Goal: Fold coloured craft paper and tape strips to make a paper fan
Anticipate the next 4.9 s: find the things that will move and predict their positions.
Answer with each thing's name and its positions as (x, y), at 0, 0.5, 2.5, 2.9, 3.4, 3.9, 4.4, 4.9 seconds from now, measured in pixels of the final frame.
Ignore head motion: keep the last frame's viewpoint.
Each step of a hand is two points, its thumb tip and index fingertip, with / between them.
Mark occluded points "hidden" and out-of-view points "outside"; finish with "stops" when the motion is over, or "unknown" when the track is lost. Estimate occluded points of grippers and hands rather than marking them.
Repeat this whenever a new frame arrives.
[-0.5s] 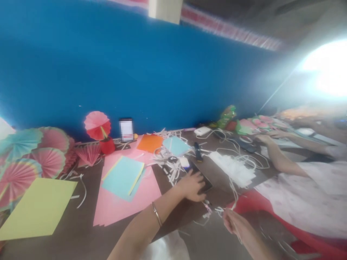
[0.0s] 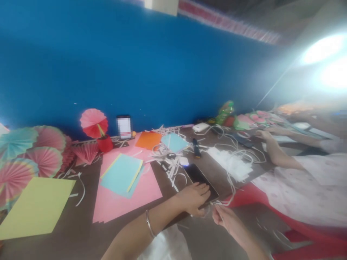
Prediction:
white multi-plug charging cable: (216, 206) (216, 208) (210, 187) stops
plain light blue paper sheet: (130, 194) (130, 194) (130, 194) (130, 194) (130, 194) (130, 194) (130, 194) (131, 186)
left hand: (206, 213)/(211, 192) (209, 210)/(213, 196) (143, 178)/(149, 173) (105, 175)/(110, 169) (117, 178)/(115, 172) (110, 178)/(113, 175) (108, 180)/(113, 173) (99, 177)/(103, 169)
right hand: (214, 203)/(217, 214) (215, 207)/(220, 219) (211, 197)/(210, 191) (174, 185)/(173, 180) (143, 185)/(137, 185) (168, 146)/(168, 144) (145, 166)/(144, 167) (147, 167)/(144, 166)

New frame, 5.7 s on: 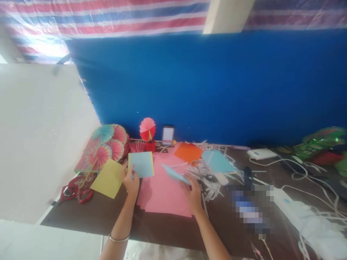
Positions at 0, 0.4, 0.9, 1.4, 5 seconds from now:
light blue paper with yellow edges: (141, 165) (137, 171) stops
plain light blue paper sheet: (176, 175) (164, 180) (164, 177) (165, 187) (171, 185)
left hand: (134, 171)/(134, 165) (154, 175)/(154, 172) (155, 177)/(150, 166) (155, 178)/(157, 180) unknown
right hand: (182, 182)/(183, 176) (177, 187)/(175, 178) (178, 182)/(181, 174) (184, 182)/(179, 182) unknown

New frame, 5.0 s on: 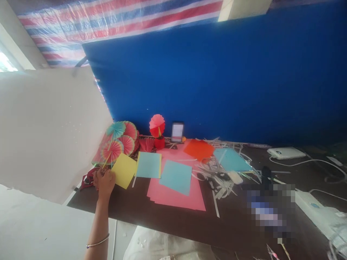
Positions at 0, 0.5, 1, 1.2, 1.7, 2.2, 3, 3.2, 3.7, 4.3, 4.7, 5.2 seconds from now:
yellow paper sheet: hidden (123, 171) (159, 166) (173, 174) (179, 175) (180, 174) (179, 175) (178, 174) (178, 177) stops

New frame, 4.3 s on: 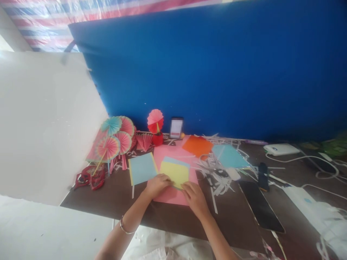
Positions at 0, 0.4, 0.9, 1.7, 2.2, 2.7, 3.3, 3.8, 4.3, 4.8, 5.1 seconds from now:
light blue paper with yellow edges: (143, 168) (143, 168) (143, 168) (143, 168) (143, 168) (143, 168) (143, 168) (143, 168) (143, 168) (136, 168) (149, 168)
yellow paper sheet: (175, 174) (174, 174) (175, 174) (176, 174) (175, 174) (175, 175) (175, 174) (146, 151) (137, 157) (149, 163) (163, 161)
left hand: (169, 184)/(174, 184) (168, 184)/(172, 185) (167, 183)/(167, 186) (164, 181)/(164, 183) (164, 181)/(166, 182) (164, 181)/(166, 183) (165, 184)/(173, 181) (136, 162)/(139, 161) (133, 171)/(137, 164) (146, 178)/(150, 175) (160, 176)/(163, 176)

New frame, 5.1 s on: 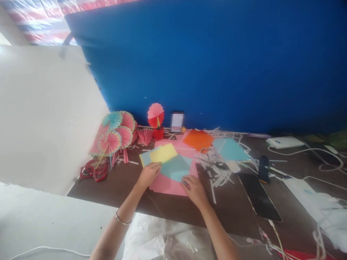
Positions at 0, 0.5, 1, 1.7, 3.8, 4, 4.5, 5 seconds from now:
light blue paper with yellow edges: (149, 160) (175, 162) (174, 168) (171, 151) stops
yellow paper sheet: (163, 154) (182, 156) (160, 145) (174, 164) stops
left hand: (161, 168)/(163, 168) (178, 167)/(183, 170) (148, 163)/(157, 156) (166, 174)/(169, 173) unknown
right hand: (181, 182)/(181, 181) (184, 181)/(185, 170) (185, 179)/(182, 177) (182, 177)/(180, 180) (179, 172)/(184, 178) (180, 173)/(183, 177) (176, 172)/(181, 165) (191, 176)/(191, 167)

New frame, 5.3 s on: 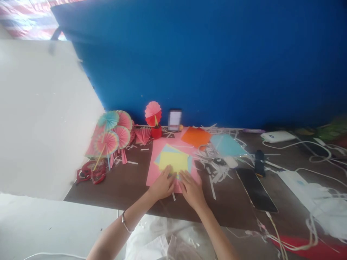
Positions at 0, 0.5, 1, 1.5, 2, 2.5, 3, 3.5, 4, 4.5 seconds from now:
yellow paper sheet: (173, 162) (175, 164) (175, 157) (173, 155) (172, 157) (175, 154) (172, 156) (170, 157) (170, 160) (172, 164)
left hand: (173, 182)/(177, 173) (159, 173)/(162, 168) (162, 167)/(159, 169) (161, 164)/(158, 162) (160, 165)/(157, 160) (155, 161)/(157, 159) (160, 164)/(157, 161) (163, 166)/(159, 161) (161, 165)/(158, 161) (163, 171)/(161, 160)
right hand: (182, 180)/(177, 173) (181, 183)/(178, 174) (185, 182)/(182, 173) (182, 164)/(182, 165) (183, 167)/(181, 168) (186, 166)/(183, 167) (185, 166)/(182, 168) (179, 169)/(178, 165) (178, 172)/(180, 164) (176, 173)/(171, 172)

